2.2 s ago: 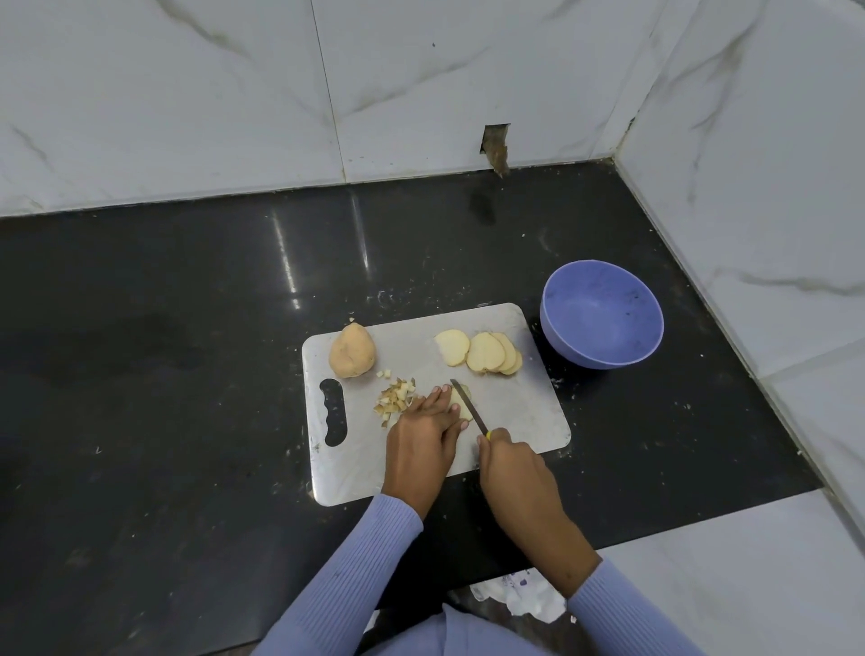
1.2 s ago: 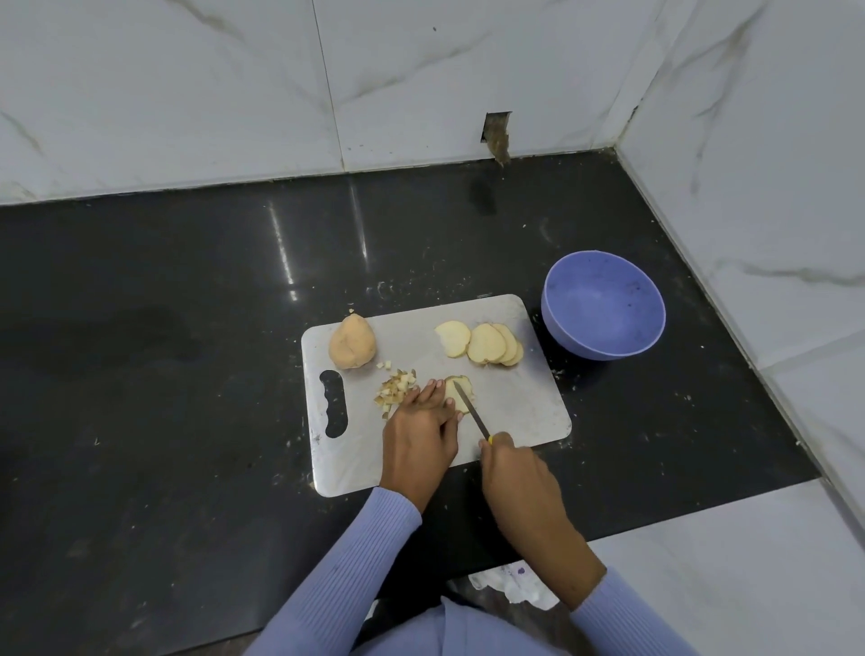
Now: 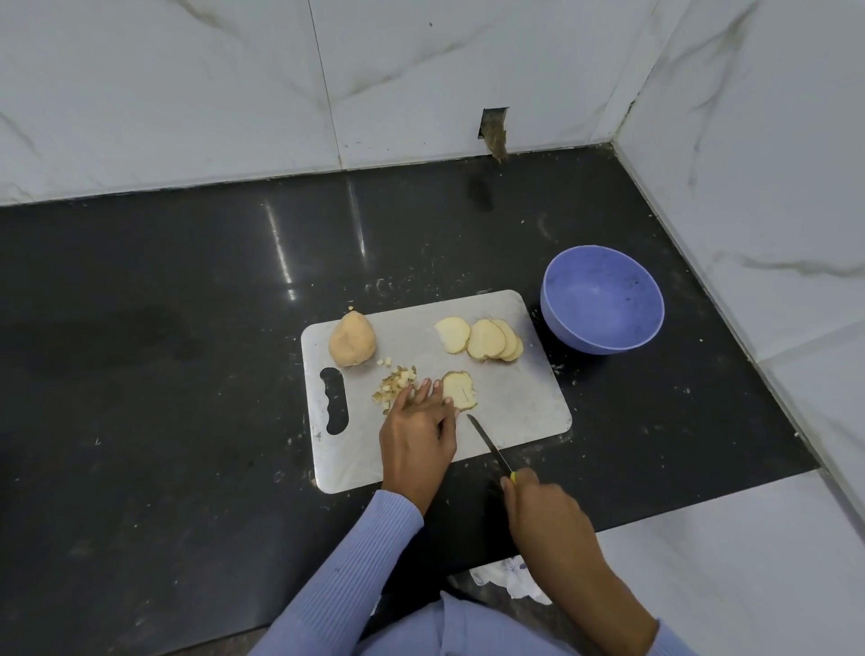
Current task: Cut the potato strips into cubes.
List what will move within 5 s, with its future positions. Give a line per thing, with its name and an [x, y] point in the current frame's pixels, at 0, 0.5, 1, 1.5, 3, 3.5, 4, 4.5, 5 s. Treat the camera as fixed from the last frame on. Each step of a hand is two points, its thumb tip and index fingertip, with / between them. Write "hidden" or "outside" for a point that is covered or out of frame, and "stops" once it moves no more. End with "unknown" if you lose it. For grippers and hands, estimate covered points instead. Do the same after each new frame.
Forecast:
yellow-handled knife: [495, 452] [463, 403] [491, 451] [458, 405] [473, 440] [490, 379] [466, 356] [489, 339] [470, 318]
potato slice cut into pieces: [458, 391] [456, 391] [456, 390] [455, 390] [455, 390] [455, 389] [453, 386] [431, 380] [435, 375]
left hand: [449, 417]/[452, 412] [450, 409]/[450, 411] [449, 408]/[450, 407] [446, 406]/[445, 407] [440, 404]/[439, 414] [441, 410]/[441, 366] [424, 374]/[442, 368] [400, 370]/[427, 350] [420, 353]/[436, 335]
right hand: [503, 467]/[510, 479] [469, 412]/[479, 425] [501, 466]/[510, 480] [466, 416]/[476, 429] [484, 458]/[492, 463] [468, 436]/[502, 428] [445, 417]/[465, 377] [477, 391]/[486, 376] [462, 361]/[454, 353]

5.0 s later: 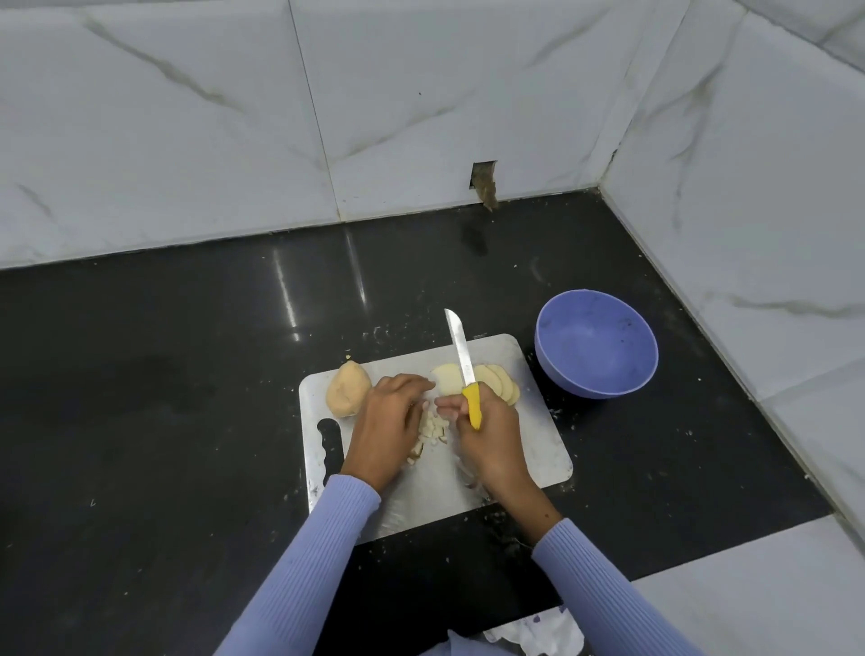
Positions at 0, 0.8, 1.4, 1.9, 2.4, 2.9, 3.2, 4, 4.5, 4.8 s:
yellow-handled knife: [465, 367] [534, 396] [543, 398] [517, 429] [502, 453] [521, 485] [496, 445] [498, 450] [503, 474] [522, 497]
potato slice cut into pieces: [447, 377] [455, 404] [474, 443] stops
left hand: [417, 402]/[432, 383] [462, 420]/[456, 382] [485, 465]/[475, 434] [483, 470]/[473, 449] [485, 458]/[478, 454] [479, 468]/[471, 449] [483, 464]/[474, 451] [474, 464]/[466, 457] stops
right hand: [459, 409]/[450, 402] [509, 434]/[516, 439] [522, 442]/[521, 441] [515, 457]/[526, 480] [507, 471]/[514, 487] [531, 504]/[535, 521] [504, 459]/[512, 474] [506, 463]/[515, 479] [512, 498]/[520, 502] [533, 509]/[539, 528]

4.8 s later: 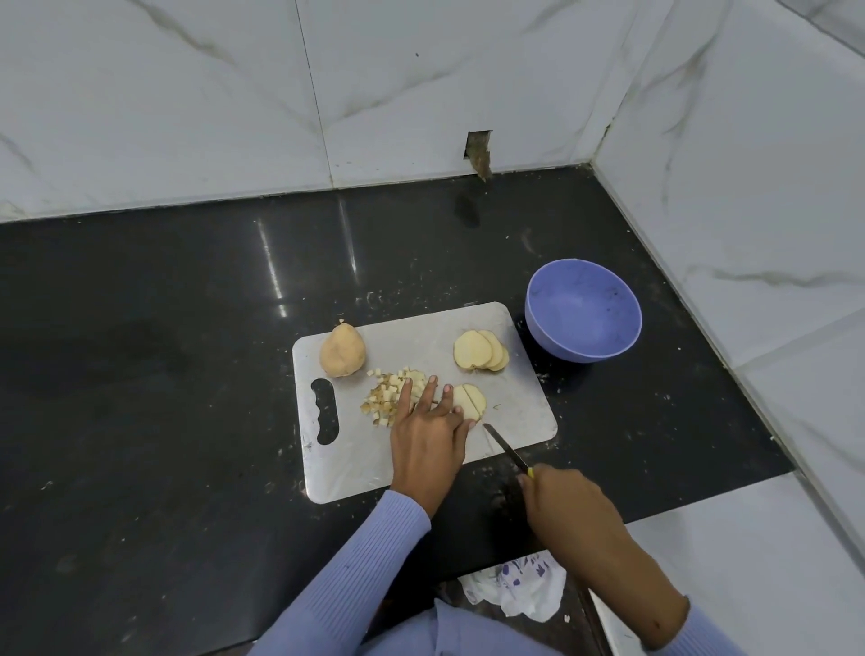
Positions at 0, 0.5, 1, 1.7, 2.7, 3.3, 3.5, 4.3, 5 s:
yellow-handled knife: [510, 452] [478, 410] [505, 428] [505, 459] [502, 460] [553, 436] [549, 433] [482, 412] [483, 406]
left hand: [463, 425]/[455, 421] [467, 423]/[457, 426] [462, 417]/[458, 420] [461, 414]/[452, 410] [460, 414]/[451, 414] [455, 405]/[482, 391] [457, 406]/[473, 389] [455, 419]/[461, 409] [449, 413]/[451, 403]
right hand: [520, 462]/[525, 480] [488, 424]/[499, 436] [513, 439]/[522, 465] [516, 477]/[527, 492] [515, 480]/[523, 495] [557, 457]/[565, 489] [551, 453]/[560, 484] [483, 427]/[490, 448] [486, 420]/[492, 442]

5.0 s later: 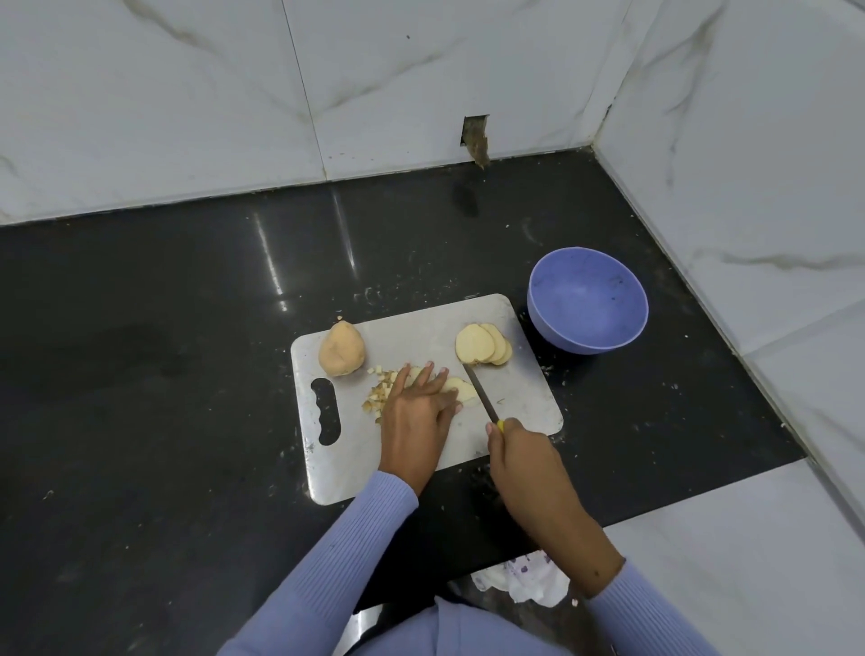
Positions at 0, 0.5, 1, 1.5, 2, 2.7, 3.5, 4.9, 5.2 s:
yellow-handled knife: [487, 402] [481, 418] [479, 397] [483, 430] [477, 405] [489, 450] [480, 442] [477, 443] [459, 418]
left hand: [453, 409]/[454, 399] [456, 408]/[458, 411] [454, 408]/[453, 403] [455, 406]/[456, 412] [451, 408]/[450, 406] [451, 409]/[451, 412] [446, 410]/[446, 419] [443, 407]/[442, 406] [442, 409]/[439, 413]
right hand: [490, 417]/[496, 438] [483, 435]/[490, 450] [482, 412]/[489, 431] [490, 450]/[497, 465] [480, 418]/[488, 441] [496, 464]/[503, 483] [491, 464]/[498, 475] [484, 459]/[493, 480] [464, 432]/[474, 453]

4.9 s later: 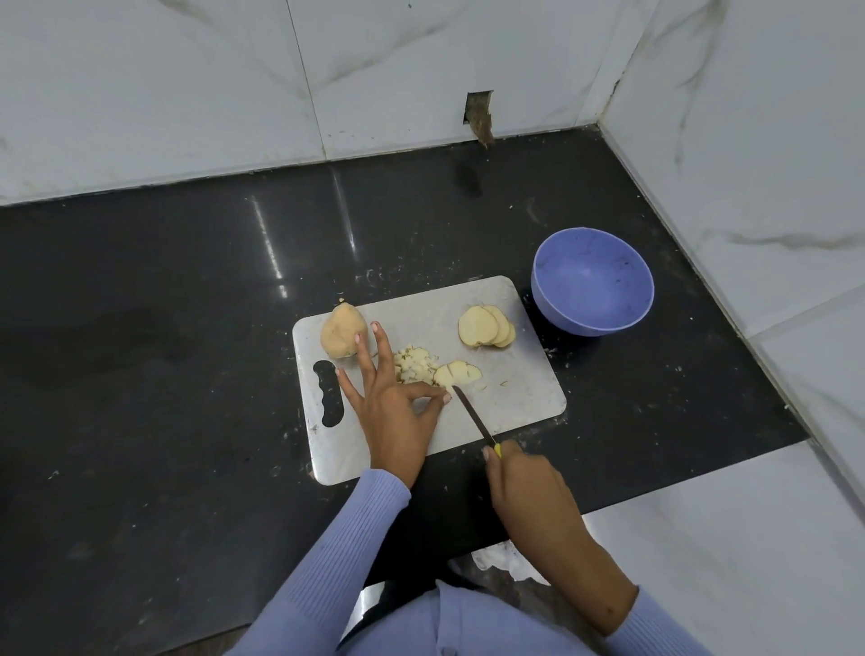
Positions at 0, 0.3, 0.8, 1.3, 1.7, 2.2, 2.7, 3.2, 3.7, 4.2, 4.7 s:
yellow-handled knife: [480, 423] [462, 399] [460, 400] [486, 431] [500, 373] [435, 325] [475, 341] [447, 321] [481, 307] [511, 314] [526, 318]
potato slice cut into pieces: [457, 375] [459, 376] [459, 374] [459, 374] [458, 373] [437, 367] [434, 362] [428, 360] [429, 361] hidden hidden
left hand: [446, 388]/[445, 387] [444, 390]/[442, 395] [441, 386]/[439, 393] [441, 383]/[443, 387] [426, 379]/[431, 356] [414, 389]/[424, 361] [436, 380]/[431, 357] [408, 362]/[416, 347] [415, 339]/[424, 319] [459, 342]/[451, 316] [481, 351]/[484, 307]
right hand: [487, 439]/[496, 460] [467, 413]/[477, 434] [468, 418]/[479, 429] [497, 448]/[508, 464] [500, 396]/[524, 405] [449, 367]/[457, 358] [471, 411]/[487, 387] [452, 352]/[451, 339] [465, 347]/[464, 337] [505, 350]/[499, 347] [516, 352]/[523, 358]

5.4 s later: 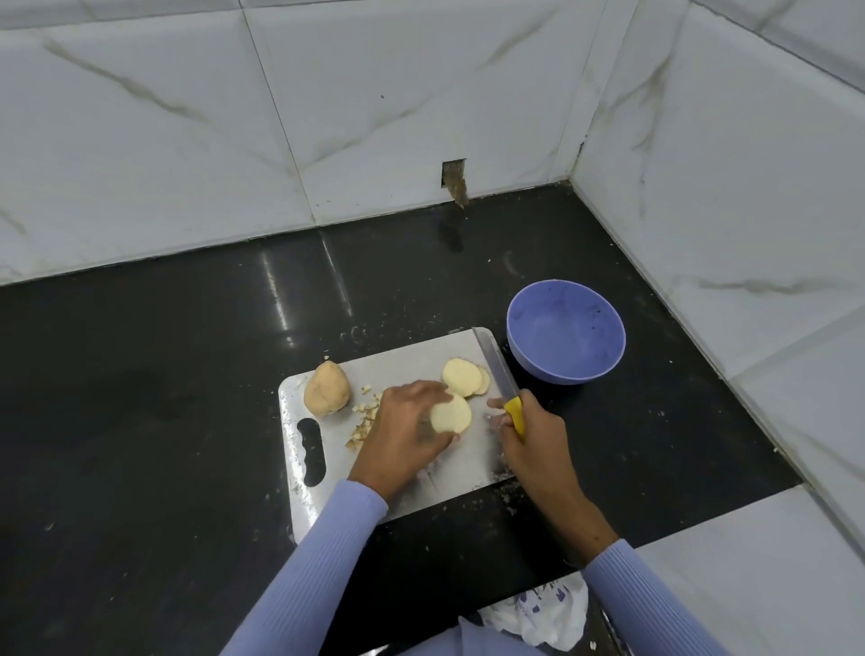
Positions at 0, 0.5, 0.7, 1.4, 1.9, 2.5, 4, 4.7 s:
yellow-handled knife: [503, 381] [493, 439] [487, 446] [499, 473] [482, 438] [481, 444] [489, 470] [464, 444]
round potato slice: [450, 415] [457, 437] stops
left hand: [453, 433]/[451, 396] [464, 471]/[454, 450] [463, 471]/[457, 449] [461, 459]/[454, 443] [459, 462]/[449, 447] [459, 454]/[451, 450] [456, 462]/[451, 461] [453, 458]/[447, 454]
right hand: [499, 415]/[503, 417] [497, 462]/[506, 467] [493, 466]/[500, 476] [509, 503]/[517, 504] [489, 455]/[498, 474] [489, 462]/[499, 479] [499, 489]/[510, 497] [473, 463]/[485, 474]

